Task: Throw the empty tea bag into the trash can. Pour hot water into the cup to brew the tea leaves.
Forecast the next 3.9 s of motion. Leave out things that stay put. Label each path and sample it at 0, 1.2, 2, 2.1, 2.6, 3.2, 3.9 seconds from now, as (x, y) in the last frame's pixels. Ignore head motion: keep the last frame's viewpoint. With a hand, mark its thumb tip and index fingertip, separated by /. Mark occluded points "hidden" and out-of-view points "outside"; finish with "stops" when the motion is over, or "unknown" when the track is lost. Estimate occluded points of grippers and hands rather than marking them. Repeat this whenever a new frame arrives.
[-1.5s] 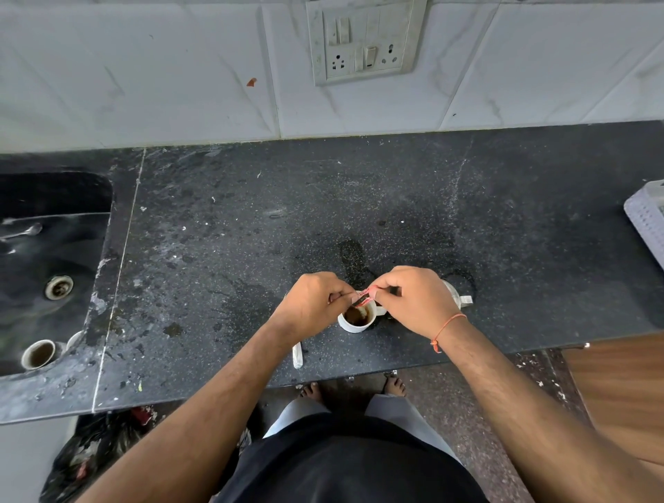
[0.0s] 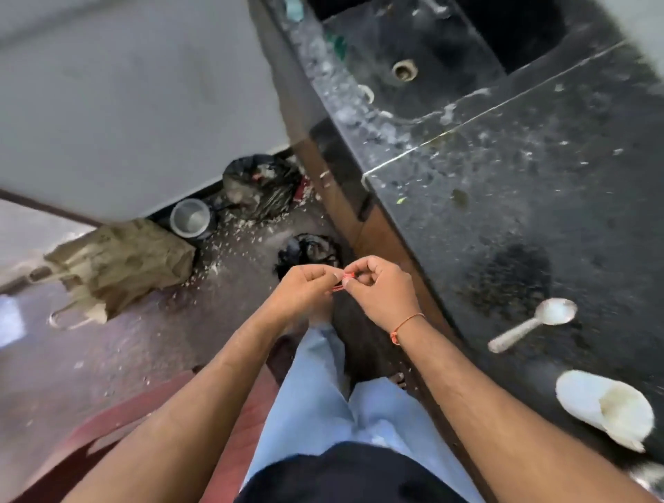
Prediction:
small steel teapot: (649, 479) (649, 479) (649, 479) (649, 479) (649, 479) (636, 482) (644, 487)
left hand: (340, 277)/(350, 281) (307, 262)/(306, 257) (463, 376)/(478, 331) (510, 408)/(528, 359) outside outside (607, 466)/(657, 366)
right hand: (345, 280)/(347, 277) (312, 261)/(314, 258) (480, 382)/(488, 333) (526, 415)/(539, 363) outside outside outside

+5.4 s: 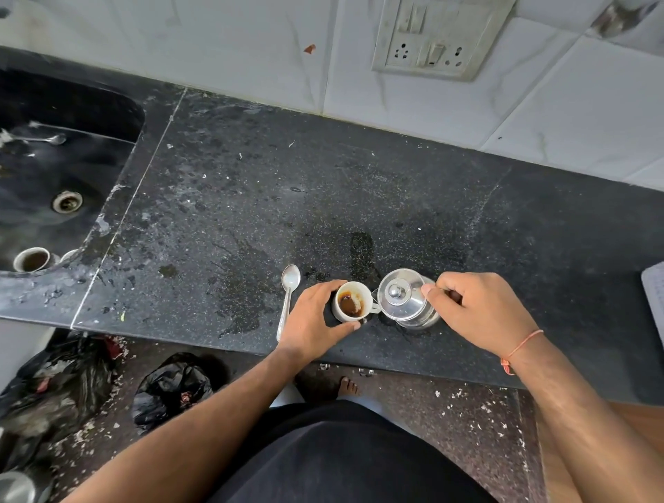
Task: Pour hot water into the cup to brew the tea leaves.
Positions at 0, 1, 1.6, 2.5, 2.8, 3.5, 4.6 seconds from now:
right hand: (427, 286)/(456, 311) (422, 284)/(452, 306) (423, 282)/(451, 304) (426, 278)/(461, 298) (425, 277)/(456, 296) (421, 273)/(448, 290) (410, 276)/(434, 292)

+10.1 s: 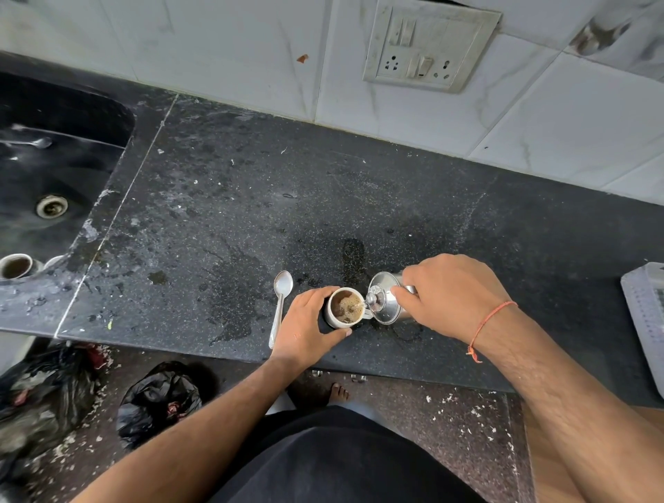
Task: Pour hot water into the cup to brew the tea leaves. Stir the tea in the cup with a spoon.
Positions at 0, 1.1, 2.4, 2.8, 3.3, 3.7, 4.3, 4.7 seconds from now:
small steel teapot: (387, 299) (403, 302) (414, 315) (426, 309) stops
steel spoon: (279, 307) (279, 307) (279, 307) (279, 307) (279, 307) (279, 307) (289, 301) (301, 297)
left hand: (349, 332)/(340, 291) (351, 332)/(339, 291) (359, 334)/(335, 289) (354, 339)/(309, 295) (279, 312)/(282, 309) (276, 285)/(272, 282) (278, 276)/(280, 286) (287, 268)/(287, 275)
right hand: (392, 278)/(418, 292) (430, 295)/(444, 317) (447, 312)/(448, 324) (454, 294)/(456, 293) (327, 331)/(330, 322) (283, 340)/(288, 341) (279, 331)/(290, 339) (300, 329)/(313, 333)

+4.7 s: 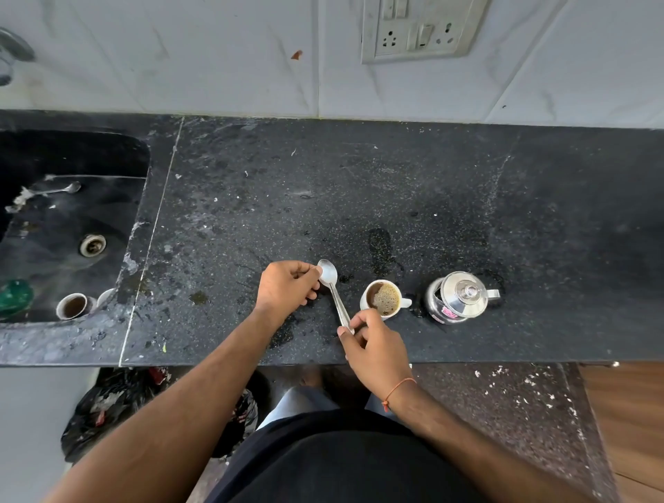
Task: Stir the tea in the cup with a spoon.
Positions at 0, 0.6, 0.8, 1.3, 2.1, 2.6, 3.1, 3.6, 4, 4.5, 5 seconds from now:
steel spoon: (336, 297) (393, 292) (424, 296) (422, 297) (407, 296) (399, 294) (399, 297) (401, 298) (401, 291) stops
left hand: (317, 270)/(319, 276) (356, 274)/(352, 284) (355, 278)/(348, 273) (387, 327)/(375, 284) stops
right hand: (341, 328)/(354, 330) (417, 310)/(409, 317) (453, 295)/(449, 304) (438, 292)/(432, 294) (405, 286)/(403, 292) (401, 288)/(400, 292) (406, 290)/(406, 296) (413, 290)/(413, 298) (414, 285)/(414, 292) stops

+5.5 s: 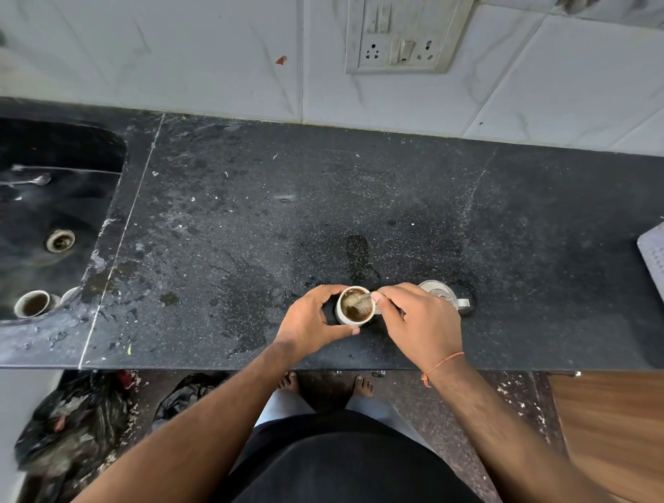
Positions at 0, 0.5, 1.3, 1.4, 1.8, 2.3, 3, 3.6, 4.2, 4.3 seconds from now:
steel spoon: (369, 297) (370, 298) (371, 306) (371, 301) (375, 304) (379, 304) (389, 308) (394, 311) (403, 300) (401, 302)
right hand: (382, 292)/(381, 297) (378, 295)/(378, 299) (384, 299)/(382, 304) (378, 299)/(375, 301) (387, 299)/(386, 306) (392, 298)/(391, 305) (412, 305)/(406, 313) (423, 310)/(415, 319) (435, 306)/(426, 310) (432, 308)/(424, 309)

